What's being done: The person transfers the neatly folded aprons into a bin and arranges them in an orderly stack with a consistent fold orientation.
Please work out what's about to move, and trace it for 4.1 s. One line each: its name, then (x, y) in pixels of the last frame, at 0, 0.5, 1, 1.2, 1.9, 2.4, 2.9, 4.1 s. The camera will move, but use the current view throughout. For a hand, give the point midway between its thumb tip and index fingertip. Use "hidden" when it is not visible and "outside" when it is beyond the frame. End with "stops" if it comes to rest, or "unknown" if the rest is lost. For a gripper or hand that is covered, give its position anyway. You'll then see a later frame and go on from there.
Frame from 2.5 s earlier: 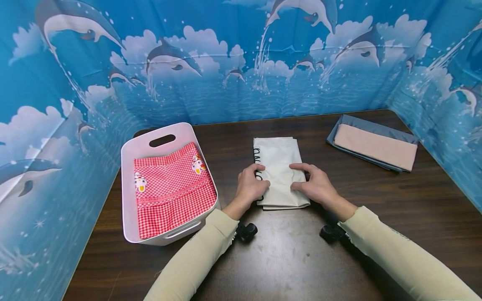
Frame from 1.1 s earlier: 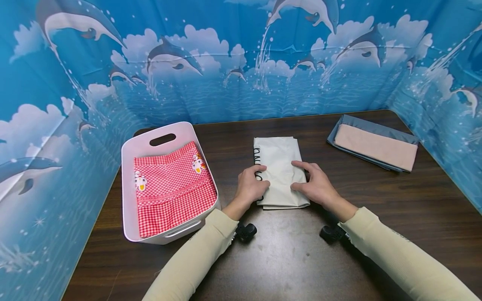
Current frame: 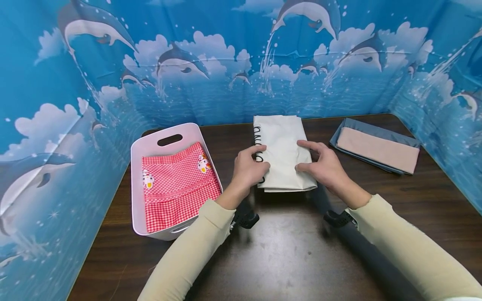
folded white apron with black lettering: (282, 153) (282, 120) (269, 127) (254, 128) (188, 140) (160, 153) (159, 156) (171, 166)
left hand: (260, 155) (256, 125) (244, 130) (228, 132) (164, 146) (133, 158) (130, 161) (145, 173)
right hand: (291, 154) (294, 123) (281, 128) (265, 130) (204, 142) (178, 156) (176, 158) (188, 166)

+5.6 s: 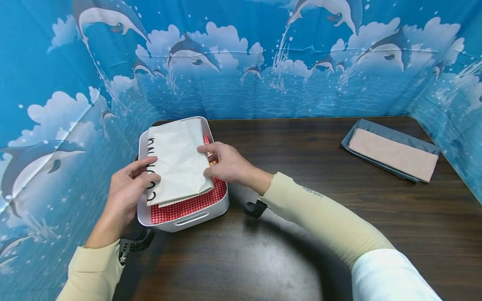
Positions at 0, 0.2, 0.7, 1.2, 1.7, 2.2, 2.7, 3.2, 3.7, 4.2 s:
folded white apron with black lettering: (178, 160) (177, 160) (177, 160) (177, 159) (176, 158) (174, 152) (174, 149) (172, 149) (196, 174) (196, 174)
left hand: (153, 167) (153, 166) (153, 166) (152, 165) (151, 164) (147, 157) (145, 153) (142, 153) (136, 156) (169, 163)
right hand: (196, 161) (195, 162) (195, 162) (196, 161) (196, 161) (194, 154) (195, 152) (194, 152) (220, 147) (254, 148)

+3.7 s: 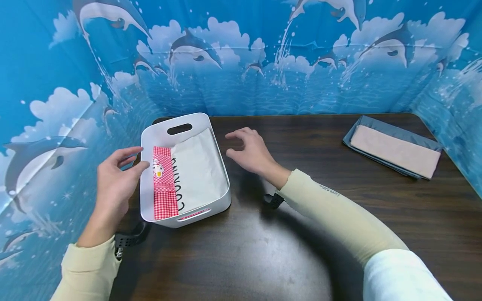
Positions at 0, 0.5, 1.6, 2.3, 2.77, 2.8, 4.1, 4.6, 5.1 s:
folded blue and pink apron: (393, 148) (393, 148) (393, 148) (394, 145) (382, 144) (379, 144) (313, 166) (304, 170) (303, 172)
left hand: (138, 153) (171, 159) (272, 208) (280, 205) (280, 207) (279, 207) (280, 186) (283, 207) (275, 181)
right hand: (221, 144) (256, 146) (327, 143) (359, 147) (347, 152) (344, 153) (302, 190) (307, 191) (309, 177)

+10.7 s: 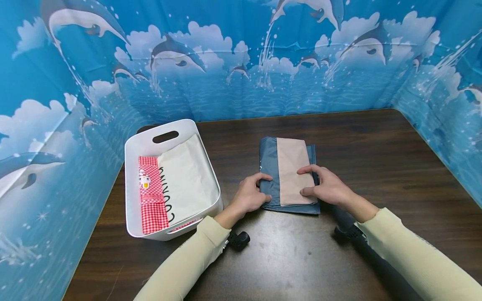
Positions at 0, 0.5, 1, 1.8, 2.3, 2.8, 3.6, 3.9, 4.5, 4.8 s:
folded blue and pink apron: (288, 175) (288, 175) (289, 175) (285, 168) (286, 150) (283, 145) (262, 147) (233, 146) (164, 153) (147, 160)
left hand: (266, 188) (265, 188) (265, 188) (261, 180) (257, 165) (252, 160) (231, 163) (202, 164) (130, 172) (111, 176)
right hand: (293, 182) (295, 183) (295, 183) (295, 177) (301, 161) (298, 156) (279, 157) (250, 155) (180, 155) (165, 159)

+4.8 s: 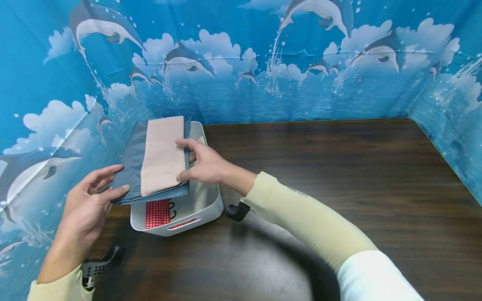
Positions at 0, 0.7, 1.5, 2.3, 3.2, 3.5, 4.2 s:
folded blue and pink apron: (154, 159) (151, 160) (160, 152) (170, 148) (173, 151) stops
left hand: (121, 172) (117, 173) (129, 164) (138, 160) (141, 164) stops
right hand: (170, 159) (170, 163) (178, 156) (188, 151) (190, 154) stops

